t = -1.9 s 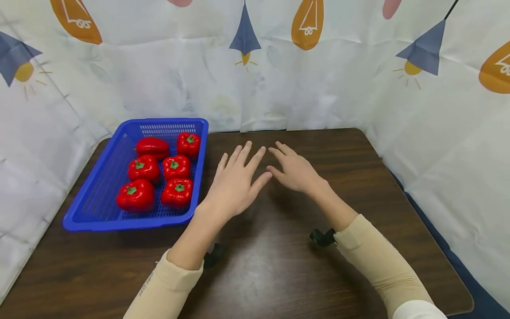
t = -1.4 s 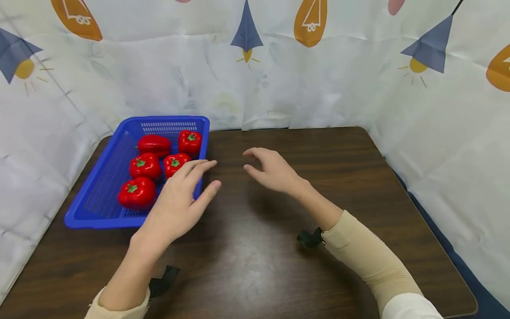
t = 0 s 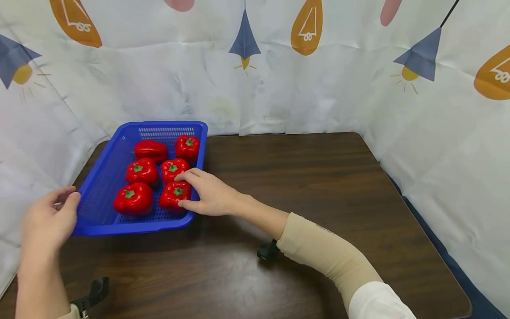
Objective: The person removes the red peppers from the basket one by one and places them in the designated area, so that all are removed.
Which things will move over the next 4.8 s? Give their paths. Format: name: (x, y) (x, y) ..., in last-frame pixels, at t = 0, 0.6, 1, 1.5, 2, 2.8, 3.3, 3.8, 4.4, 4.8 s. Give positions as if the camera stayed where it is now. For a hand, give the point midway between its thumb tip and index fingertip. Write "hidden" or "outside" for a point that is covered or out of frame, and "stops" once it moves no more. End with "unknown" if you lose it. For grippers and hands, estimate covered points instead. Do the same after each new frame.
red bell pepper: (175, 197) (175, 198) (173, 197) (175, 196) (178, 193) (177, 192) (174, 183) (204, 161) (250, 160) (261, 165)
right hand: (168, 194) (163, 197) (163, 196) (164, 195) (168, 192) (167, 190) (164, 182) (194, 161) (243, 159) (253, 164)

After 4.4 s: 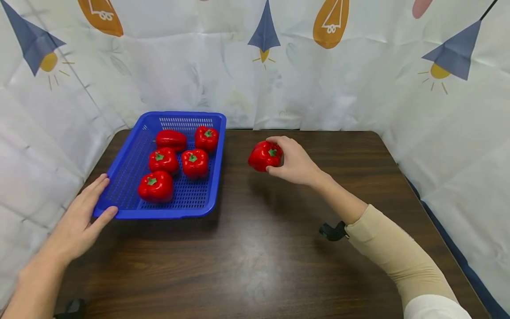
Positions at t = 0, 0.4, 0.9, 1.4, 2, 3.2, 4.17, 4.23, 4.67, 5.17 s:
red bell pepper: (265, 156) (276, 162) (276, 157) (274, 153) stops
red bell pepper: (195, 164) (195, 164) (195, 164) (195, 164) (195, 164) (195, 164) (187, 164) (186, 165) (183, 166) (188, 158)
right hand: (258, 154) (268, 160) (267, 153) (266, 150) (262, 138) (184, 148) (174, 157) (174, 158) (171, 165) unknown

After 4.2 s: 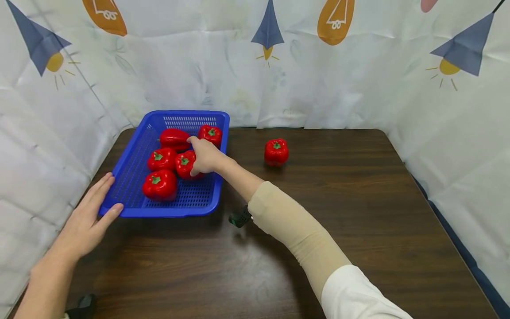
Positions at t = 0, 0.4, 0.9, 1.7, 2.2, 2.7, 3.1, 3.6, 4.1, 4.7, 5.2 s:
red bell pepper: (188, 165) (185, 165) (190, 157) (202, 141) (236, 132) (278, 136) (299, 143) (305, 147) (301, 153) stops

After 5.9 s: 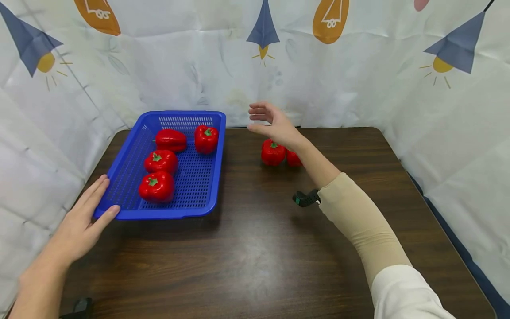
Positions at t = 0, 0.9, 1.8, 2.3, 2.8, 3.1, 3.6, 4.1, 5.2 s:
red bell pepper: (157, 187) (157, 187) (155, 187) (158, 187) (157, 180) (163, 173) (204, 155) (264, 149) (330, 147)
right hand: (241, 115) (160, 160) (145, 187) (150, 187) (148, 179) (155, 171) (199, 154) (262, 147) (329, 143)

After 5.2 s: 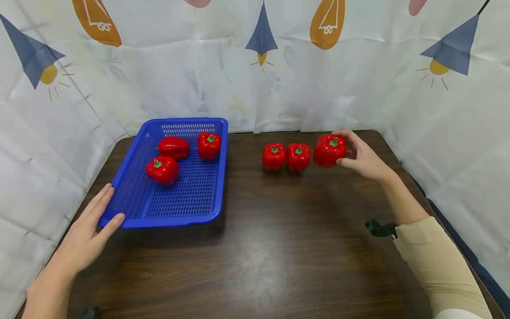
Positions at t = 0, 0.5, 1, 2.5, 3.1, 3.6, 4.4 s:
red bell pepper: (330, 151) (327, 154) (322, 158) stops
right hand: (328, 147) (324, 150) (319, 154) (287, 120) (217, 132) (174, 149) (151, 176)

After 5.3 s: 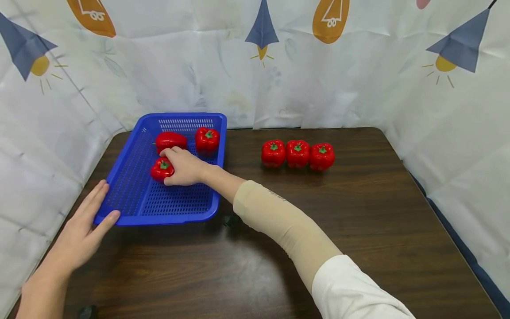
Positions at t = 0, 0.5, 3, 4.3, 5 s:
red bell pepper: (163, 169) (163, 169) (275, 173) (274, 178) (274, 178)
right hand: (151, 169) (148, 167) (271, 170) (258, 137) (202, 131)

